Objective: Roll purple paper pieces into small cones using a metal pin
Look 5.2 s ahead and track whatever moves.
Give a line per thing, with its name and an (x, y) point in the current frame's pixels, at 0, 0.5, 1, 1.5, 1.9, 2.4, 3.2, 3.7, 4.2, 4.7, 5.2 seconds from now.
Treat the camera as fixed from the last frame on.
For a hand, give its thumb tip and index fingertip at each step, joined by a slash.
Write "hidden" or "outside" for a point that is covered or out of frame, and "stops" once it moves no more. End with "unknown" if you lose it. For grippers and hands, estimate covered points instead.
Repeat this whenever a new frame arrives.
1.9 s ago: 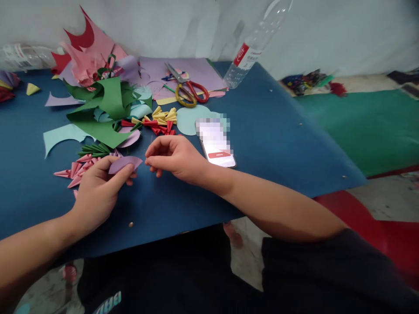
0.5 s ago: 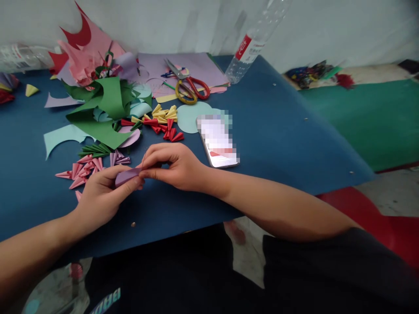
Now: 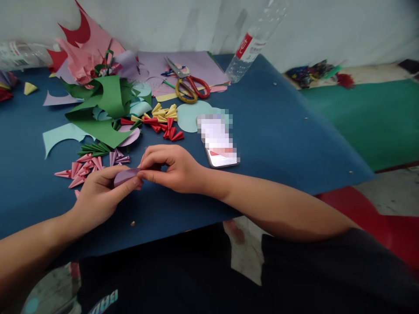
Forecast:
thin metal pin: hidden hidden hidden hidden (140, 150) (144, 150) (150, 151) stops
left hand: (146, 179)/(141, 182) (142, 180)/(142, 185) (143, 180)/(139, 180) (142, 181)/(139, 183) (141, 182)/(139, 182) (140, 183)/(141, 183) (141, 181)/(140, 184) (140, 180)/(141, 183) (140, 178)/(138, 185) (140, 178)/(135, 188) (139, 177)/(131, 193)
right hand: (136, 176)/(138, 178) (134, 180)/(139, 181) (136, 177)/(138, 180) (133, 182)/(141, 183) (136, 180)/(136, 179) (137, 180)/(138, 182) (135, 184)/(139, 179) (134, 188)/(142, 179) (134, 186)/(141, 175) (132, 184)/(141, 177) (130, 185)/(141, 176)

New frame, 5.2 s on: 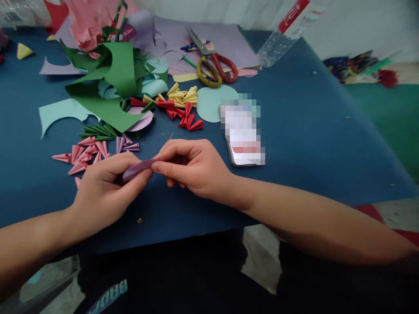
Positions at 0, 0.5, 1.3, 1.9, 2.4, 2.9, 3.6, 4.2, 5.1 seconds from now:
purple paper piece: (137, 169) (139, 169) (136, 170) (138, 173) (137, 174) (138, 179) (141, 178) (142, 175) (144, 174)
thin metal pin: (170, 140) (171, 137) hidden hidden (160, 151) (157, 160) (156, 160) hidden hidden
left hand: (150, 169)/(139, 187) (150, 171)/(145, 184) (147, 172)/(145, 184) (149, 174)/(143, 186) (149, 174)/(146, 186) (148, 178)/(153, 185) (151, 178)/(149, 193) (151, 177)/(147, 190) (155, 177)/(151, 189)
right hand: (142, 179)/(154, 168) (144, 179)/(160, 170) (149, 173)/(148, 170) (146, 177)/(153, 175) (150, 173)/(148, 173) (146, 183)/(153, 179) (144, 190)/(155, 178) (144, 183)/(156, 177) (149, 177)/(152, 175)

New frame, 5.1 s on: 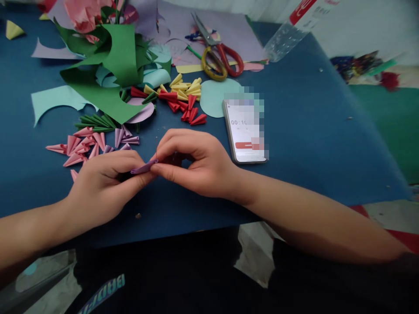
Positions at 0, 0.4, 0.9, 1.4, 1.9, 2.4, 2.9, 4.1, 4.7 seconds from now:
purple paper piece: (143, 167) (147, 166) (137, 150) (148, 162) (147, 153) (144, 157) (135, 161) (134, 163) (134, 165)
thin metal pin: hidden (176, 140) (172, 159) (161, 137) (163, 150) (162, 170) hidden (172, 129) (167, 127)
left hand: (155, 171)/(150, 184) (155, 170)/(149, 183) (148, 159)/(144, 166) (148, 171)/(159, 177) (147, 163)/(150, 174) (147, 162)/(139, 174) (149, 166)/(126, 168) (155, 169)/(142, 152) (153, 168)/(152, 167)
right hand: (149, 171)/(152, 169) (182, 120)/(179, 129) (174, 142)/(162, 133) (150, 175)/(158, 169) (149, 167)/(153, 158) (149, 170)/(151, 157) (151, 164)/(149, 153) (149, 167)/(147, 166) (148, 171)/(148, 169)

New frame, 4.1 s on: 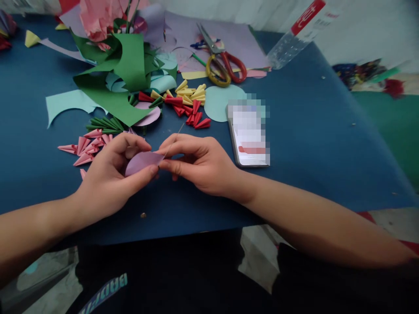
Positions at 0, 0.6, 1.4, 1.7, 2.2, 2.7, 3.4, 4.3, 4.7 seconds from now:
thin metal pin: (179, 131) (175, 129) (169, 127) (175, 130) (177, 135) (172, 137) (174, 132) (168, 132) (166, 132)
left hand: (162, 169)/(150, 152) (160, 168)/(159, 167) (160, 167)/(159, 169) (162, 168)/(157, 172) (164, 169)/(160, 175) (163, 171)/(154, 179) (167, 172)/(159, 176) (165, 171)/(155, 161) (167, 172)/(154, 164)
right hand: (157, 167)/(155, 166) (156, 170)/(155, 169) (155, 174)/(158, 162) (158, 166)/(156, 163) (156, 175)/(160, 169) (152, 172)/(159, 169) (155, 173)/(160, 170) (150, 172)/(158, 166) (151, 172)/(158, 168)

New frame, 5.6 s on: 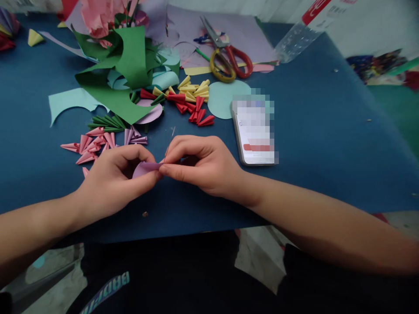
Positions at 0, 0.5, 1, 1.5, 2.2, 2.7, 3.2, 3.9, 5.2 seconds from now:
thin metal pin: (172, 134) (166, 132) (169, 129) (166, 130) (176, 136) (169, 132) (178, 132) (181, 135) (176, 135)
left hand: (172, 176)/(155, 175) (174, 174)/(155, 174) (173, 174)/(158, 176) (167, 173)/(160, 175) (160, 172)/(157, 177) (161, 169)/(157, 172) (163, 171)/(156, 175) (165, 171)/(160, 176) (159, 168)/(161, 175)
right hand: (153, 177)/(160, 174) (152, 172)/(162, 170) (152, 173)/(162, 170) (151, 176)/(164, 172) (152, 183)/(162, 173) (155, 179)/(161, 165) (154, 175)/(162, 167) (154, 179)/(171, 170) (156, 182)/(169, 171)

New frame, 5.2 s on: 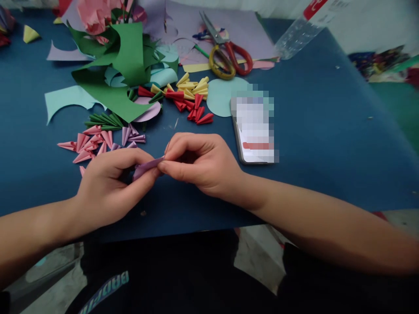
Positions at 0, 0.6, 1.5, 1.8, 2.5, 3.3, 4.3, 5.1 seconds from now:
thin metal pin: (173, 133) (168, 127) (176, 129) (179, 130) (177, 130) (170, 130) (171, 143) (176, 140)
left hand: (157, 167)/(158, 173) (160, 163)/(159, 172) (157, 166)/(157, 171) (155, 166)/(158, 172) (158, 166)/(156, 174) (157, 166)/(152, 176) (158, 173)/(154, 182) (158, 171)/(153, 169)
right hand: (153, 181)/(166, 170) (149, 172)/(157, 159) (150, 179)/(165, 167) (151, 182)/(166, 170) (151, 175)/(160, 168) (150, 171)/(156, 167) (150, 177)/(161, 174) (153, 172)/(166, 168)

